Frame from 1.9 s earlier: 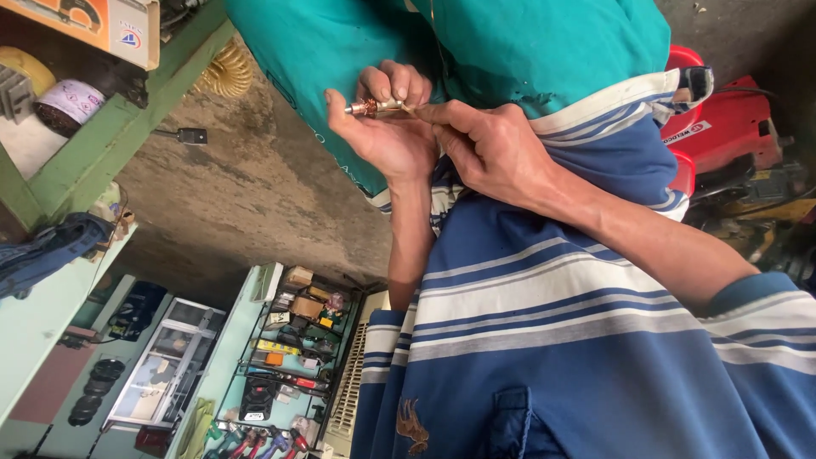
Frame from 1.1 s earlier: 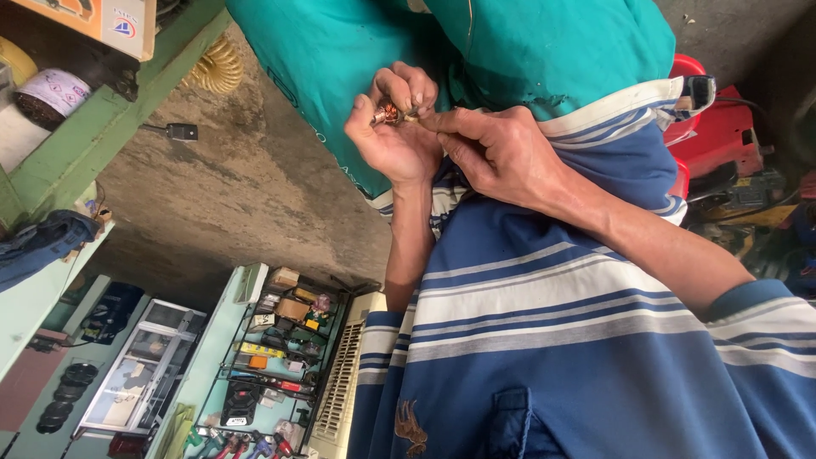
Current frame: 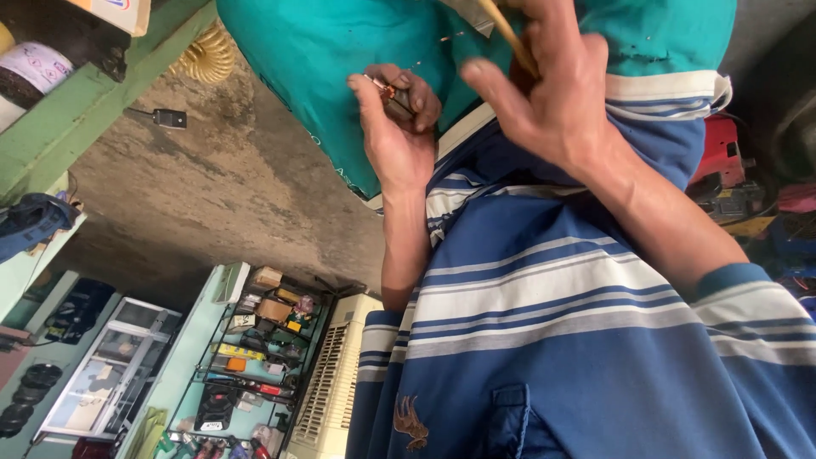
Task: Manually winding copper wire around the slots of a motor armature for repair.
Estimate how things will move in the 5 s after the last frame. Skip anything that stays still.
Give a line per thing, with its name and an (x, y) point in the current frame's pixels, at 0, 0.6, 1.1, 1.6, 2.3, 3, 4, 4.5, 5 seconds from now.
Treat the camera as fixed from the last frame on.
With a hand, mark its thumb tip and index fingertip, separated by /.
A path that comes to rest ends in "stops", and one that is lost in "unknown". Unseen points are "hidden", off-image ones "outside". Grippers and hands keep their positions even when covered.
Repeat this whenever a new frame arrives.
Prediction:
small motor armature with copper windings: (396, 101) (404, 99) (412, 102) (412, 105) (403, 99) (408, 103) (401, 96) (404, 99) (399, 102)
thin wooden stick: (507, 34) (430, 106) (430, 107) (431, 111) (430, 108) (436, 115) (436, 111) (435, 109) (428, 109)
strand of copper wire: hidden (455, 37) (458, 44) (451, 50) (437, 42) (450, 47) (421, 30) (436, 34) (433, 37)
left hand: (353, 81)/(403, 86) (356, 80)/(404, 84) (376, 74)/(413, 94) (376, 76)/(414, 97) (365, 65)/(402, 91) (374, 69)/(409, 96) (350, 62)/(401, 90) (360, 65)/(404, 94) (359, 72)/(400, 95)
right hand: (469, 67)/(499, 23) (458, 127)/(443, 110) (464, 130)/(438, 104) (458, 130)/(440, 120) (460, 130)/(440, 111) (452, 129)/(440, 121) (453, 128)/(438, 117) stops

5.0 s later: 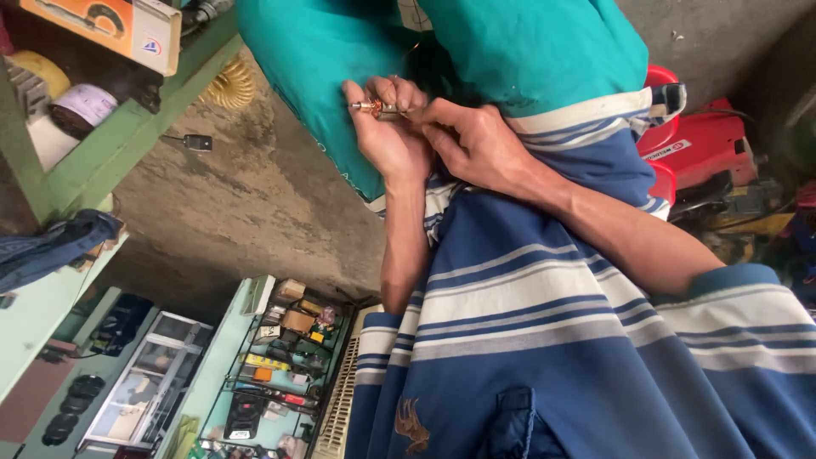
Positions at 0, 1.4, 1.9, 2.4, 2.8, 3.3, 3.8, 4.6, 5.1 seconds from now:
small motor armature with copper windings: (385, 111) (397, 89) (400, 91) (397, 99) (398, 97) (398, 89) (400, 86) (394, 84) (394, 82)
thin wooden stick: (411, 116) (445, 111) (437, 105) (416, 104) (415, 98) (416, 95) stops
strand of copper wire: (413, 48) (364, 45) (357, 47) (345, 48) (349, 45) (354, 40) stops
left hand: (345, 85)/(385, 104) (365, 90)/(386, 63) (363, 92)/(401, 75) (362, 92)/(395, 86) (374, 91)/(394, 86) (367, 89)/(393, 78) (371, 78)/(391, 73) (349, 78)/(381, 70) (353, 77)/(385, 68)
right hand: (434, 131)/(420, 121) (460, 124)/(443, 104) (455, 121)/(439, 99) (443, 131)/(423, 109) (443, 126)/(426, 110) (433, 117)/(421, 109) (438, 112)/(428, 106) (446, 113)/(433, 104) (439, 110)/(429, 102)

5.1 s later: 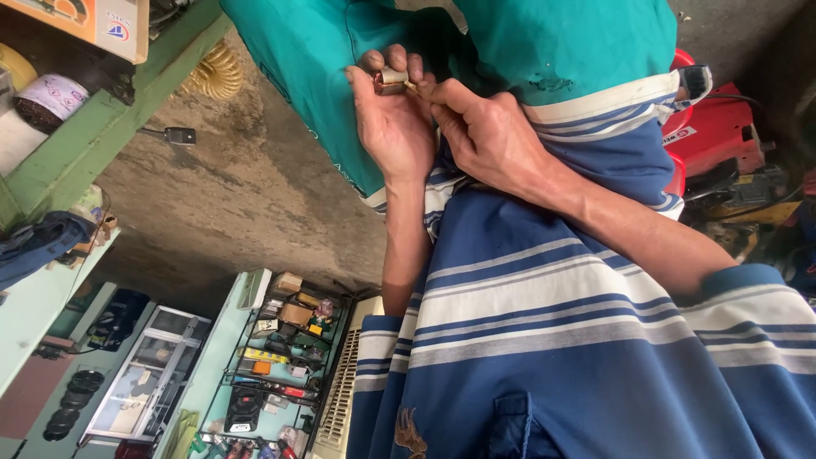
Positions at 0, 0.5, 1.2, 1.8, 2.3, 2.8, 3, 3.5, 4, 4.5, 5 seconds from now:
small motor armature with copper windings: (391, 82) (394, 84) (384, 96) (384, 152) (390, 214) (386, 228) (389, 221) (397, 208) (415, 214) (409, 207) (405, 197)
thin wooden stick: (414, 88) (413, 87) (408, 105) (463, 64) hidden hidden hidden hidden hidden hidden hidden
strand of copper wire: (349, 36) (349, 37) (341, 52) (362, 108) (384, 153) (387, 157) (393, 168) (410, 200) (438, 214) (471, 121) (488, 126)
left hand: (350, 77)/(382, 67) (363, 77)/(383, 71) (354, 88)/(374, 83) (352, 146)/(376, 137) (419, 218)/(410, 215) (416, 235)/(410, 228) (412, 234)/(397, 211) (407, 219)/(395, 193) (413, 231)/(417, 191) (407, 225)/(416, 187) (394, 208)/(403, 182)
right hand: (439, 109)/(428, 102) (433, 111)/(427, 108) (425, 120)/(410, 110) (485, 87)/(477, 70) unknown

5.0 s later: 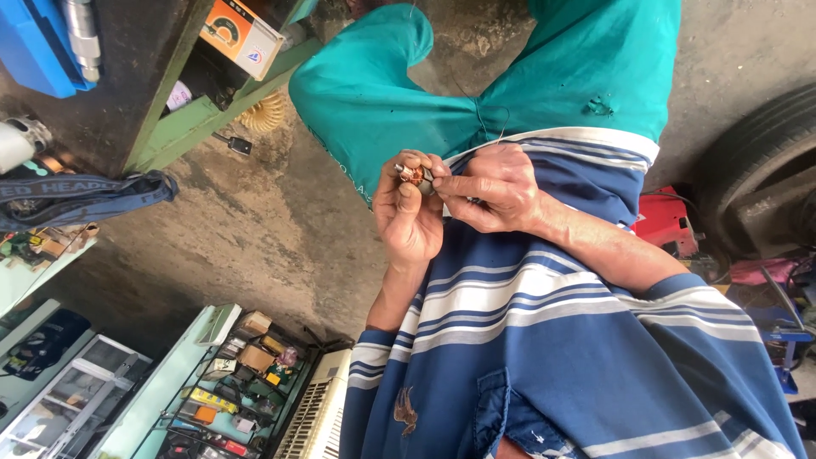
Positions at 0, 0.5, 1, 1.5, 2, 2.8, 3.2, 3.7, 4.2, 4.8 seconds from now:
small motor armature with copper windings: (420, 179) (419, 168) (414, 160) (430, 143) (435, 147) (436, 158) (445, 161) (447, 165) stops
strand of copper wire: (491, 134) (481, 139) (474, 140) (477, 113) (481, 115) (491, 107) (518, 106) (515, 107) (510, 110) (507, 110)
left hand: (409, 185)/(419, 168) (404, 172)/(409, 152) (396, 160)/(396, 140) (424, 145)/(411, 125) (430, 153)/(433, 118) (433, 147)/(448, 140) (441, 150)/(457, 144) (446, 161)/(459, 146) (447, 168)/(460, 144) (444, 175)/(458, 145)
right hand: (442, 186)/(434, 185) (432, 186)/(429, 173) (430, 174)/(432, 172) (437, 162)/(454, 154) (442, 167)/(455, 153) (455, 157)/(453, 154) (462, 161)/(457, 154) (467, 163)/(460, 153) (468, 166)/(463, 158) (464, 164)/(464, 142)

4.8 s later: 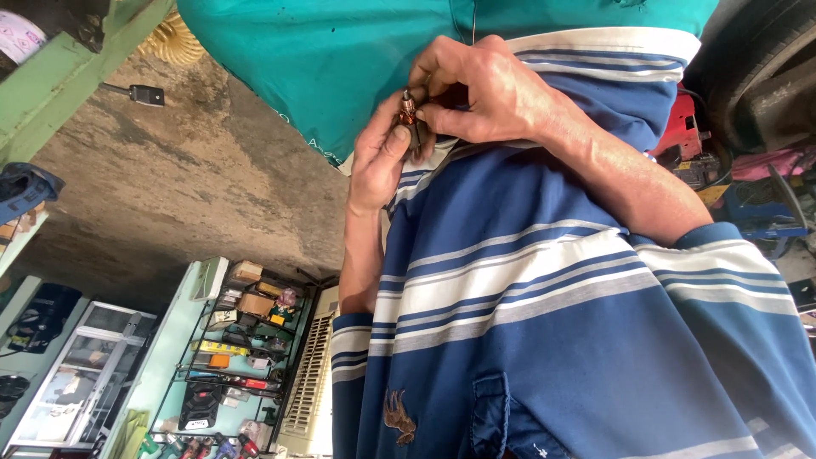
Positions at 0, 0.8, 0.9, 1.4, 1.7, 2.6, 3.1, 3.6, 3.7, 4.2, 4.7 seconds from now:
small motor armature with copper windings: (409, 119) (408, 113) (409, 111) (409, 119) (413, 122) (413, 128) (403, 119) (378, 113) (370, 112) (362, 84) (281, 97)
strand of copper wire: (473, 31) (471, 20) (471, 18) (471, 25) (471, 28) (470, 37) (468, 36) (465, 41) (468, 34) (464, 36) (417, 51)
left hand: (406, 131)/(417, 86) (425, 130)/(407, 95) (424, 127)/(408, 93) (431, 132)/(406, 101) (431, 138)/(412, 105) (427, 144)/(408, 111) (407, 118)/(409, 103) (353, 87)/(369, 96) (342, 83)/(362, 93) (324, 53)/(353, 63) (257, 72)/(274, 82)
right hand: (427, 114)/(423, 86) (432, 101)/(431, 90) (432, 101)/(431, 90) (433, 109)/(427, 95) (434, 110)/(428, 96) (431, 116)/(432, 100) (424, 114)/(422, 108) (417, 127)/(402, 114) (414, 131)/(399, 118) (401, 120)/(391, 100) (338, 134)/(320, 124)

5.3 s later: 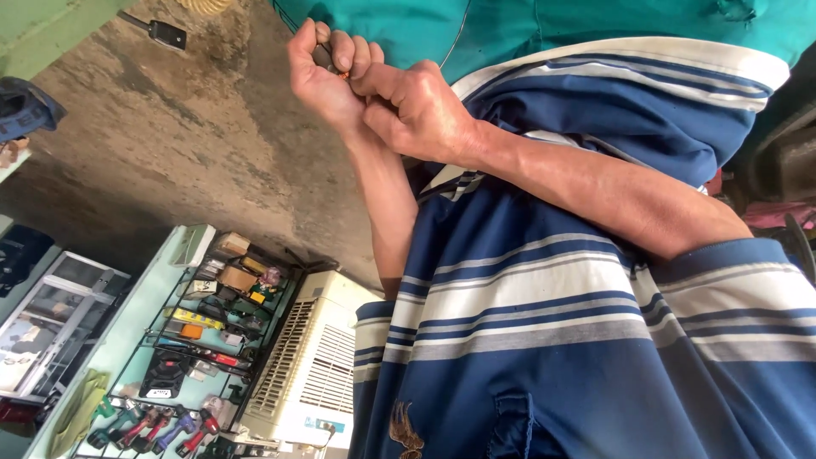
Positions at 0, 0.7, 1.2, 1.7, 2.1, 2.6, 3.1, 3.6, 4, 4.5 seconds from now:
small motor armature with copper windings: (326, 59) (363, 61) (386, 70) (429, 90) (437, 92) (438, 89) (445, 90) (447, 93) (446, 101) (447, 103)
strand of copper wire: (455, 41) outside (499, 12) hidden hidden hidden hidden hidden hidden hidden
left hand: (306, 29)/(319, 44) (319, 58)/(352, 27) (385, 73)/(372, 38) (425, 64)/(432, 58) (433, 59)/(446, 60) (429, 58)/(446, 68) (433, 61)/(446, 69) (459, 113)/(440, 77) (461, 123)/(434, 77) (462, 125)/(448, 71)
right hand: (375, 108)/(361, 103) (413, 88)/(396, 70) (438, 93)/(428, 83) (447, 72)/(454, 76) (452, 66)/(463, 70) (453, 67)/(459, 63) (453, 68)/(457, 61) (466, 86)/(462, 74) (468, 88)/(464, 80) (466, 88)/(467, 81)

